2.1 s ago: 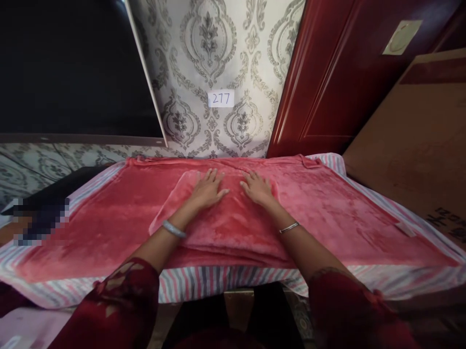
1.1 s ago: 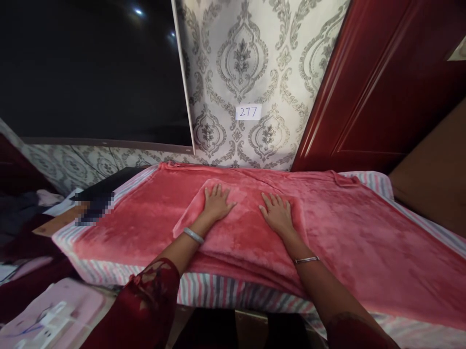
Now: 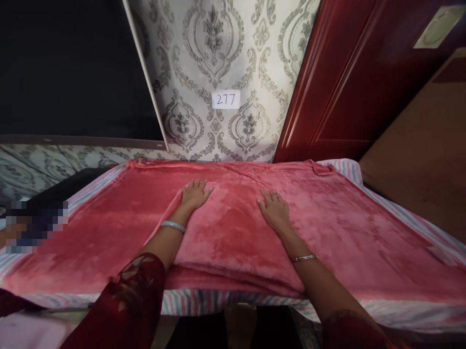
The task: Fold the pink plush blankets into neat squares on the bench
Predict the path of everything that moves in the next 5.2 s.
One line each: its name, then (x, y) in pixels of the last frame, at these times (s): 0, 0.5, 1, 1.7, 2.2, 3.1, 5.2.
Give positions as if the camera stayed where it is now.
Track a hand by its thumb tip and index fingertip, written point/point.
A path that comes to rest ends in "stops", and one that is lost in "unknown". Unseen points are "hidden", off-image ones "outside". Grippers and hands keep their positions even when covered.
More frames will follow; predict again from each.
left hand: (211, 188)/(206, 181) (225, 192)/(215, 179) (259, 238)/(249, 215) (182, 229)/(174, 214) (237, 201)/(236, 188) unknown
right hand: (259, 200)/(262, 190) (259, 198)/(262, 189) (252, 213)/(248, 199) (250, 212)/(247, 199) (243, 199)/(245, 187) (246, 198)/(248, 187) (276, 227)/(277, 215)

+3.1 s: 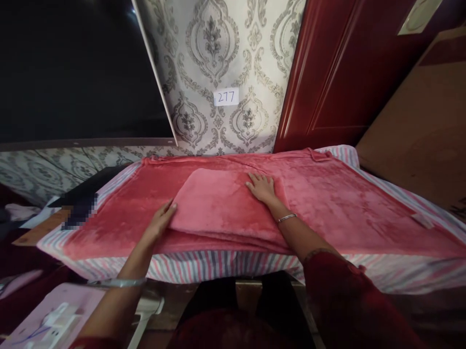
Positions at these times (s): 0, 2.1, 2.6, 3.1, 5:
folded pink plush blanket: (227, 204) (237, 202) (218, 218) (216, 219) (239, 203)
right hand: (248, 182)/(249, 173) (273, 202)/(275, 195) (265, 202)/(267, 197) (251, 173)/(253, 174) (279, 182)/(280, 182)

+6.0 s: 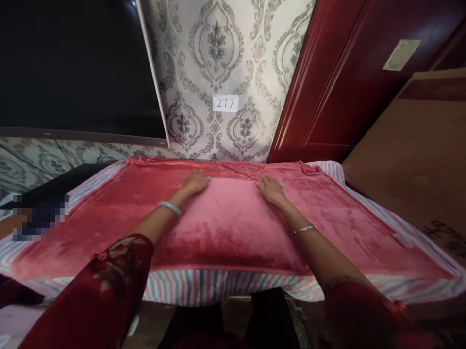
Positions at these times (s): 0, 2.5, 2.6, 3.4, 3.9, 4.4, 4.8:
folded pink plush blanket: (230, 217) (232, 219) (232, 219) (232, 218) (231, 218) (234, 217) (233, 207)
right hand: (256, 183)/(258, 176) (273, 188)/(275, 188) (272, 188)/(273, 185) (276, 190)/(276, 189) (273, 190)/(276, 189) (278, 208)/(276, 205) (279, 204)/(280, 200)

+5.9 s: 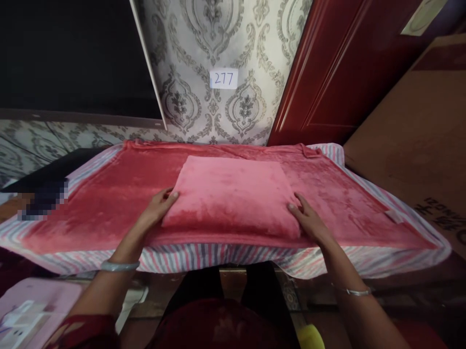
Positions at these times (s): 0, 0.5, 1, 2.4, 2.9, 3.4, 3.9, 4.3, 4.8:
left hand: (179, 191)/(176, 186) (233, 222)/(232, 203) (231, 223)/(234, 203) (216, 172)/(211, 164) (214, 172)/(211, 162) (212, 170)/(209, 163) (210, 169)/(205, 162) (218, 186)/(217, 175) (207, 205)/(204, 190)
right hand: (287, 203)/(292, 192) (229, 214)/(220, 198) (255, 183)/(254, 171) (237, 194)/(237, 182) (221, 180)/(218, 170) (250, 169)/(250, 164) (250, 169)/(251, 164) (238, 189)/(236, 177) (254, 203)/(253, 191)

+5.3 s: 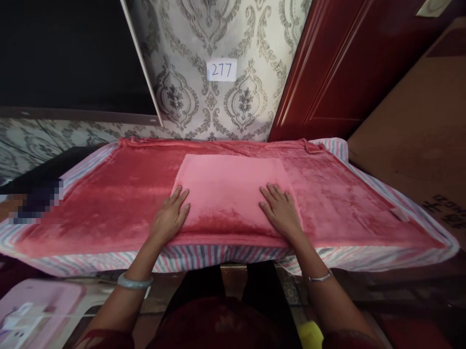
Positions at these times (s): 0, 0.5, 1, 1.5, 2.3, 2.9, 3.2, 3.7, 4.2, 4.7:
left hand: (188, 204)/(188, 191) (182, 200)/(185, 190) (228, 173)/(229, 165) (212, 167)/(205, 161) (210, 163)/(202, 155) (227, 170)/(228, 164) (203, 165)/(200, 161) (208, 168)/(203, 162) (225, 209)/(225, 192) (175, 229)/(176, 202)
right hand: (261, 202)/(260, 189) (281, 201)/(279, 189) (232, 173)/(230, 163) (255, 167)/(255, 164) (256, 163)/(257, 158) (237, 170)/(235, 165) (263, 169)/(262, 164) (260, 169)/(262, 163) (238, 205)/(238, 192) (281, 217)/(280, 198)

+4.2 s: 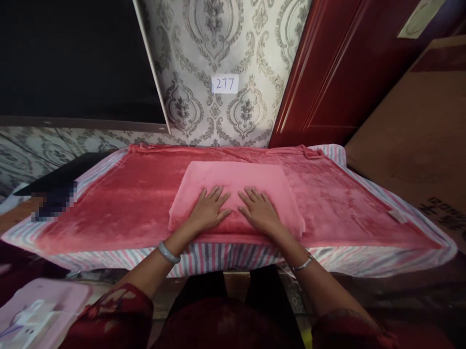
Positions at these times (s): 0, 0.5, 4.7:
folded pink plush blanket: (235, 195) (235, 195) (225, 193)
left hand: (228, 210)/(227, 194) (181, 228)/(182, 203) (178, 187)/(172, 197)
right hand: (240, 207)/(240, 194) (281, 218)/(280, 200) (273, 193)/(275, 195)

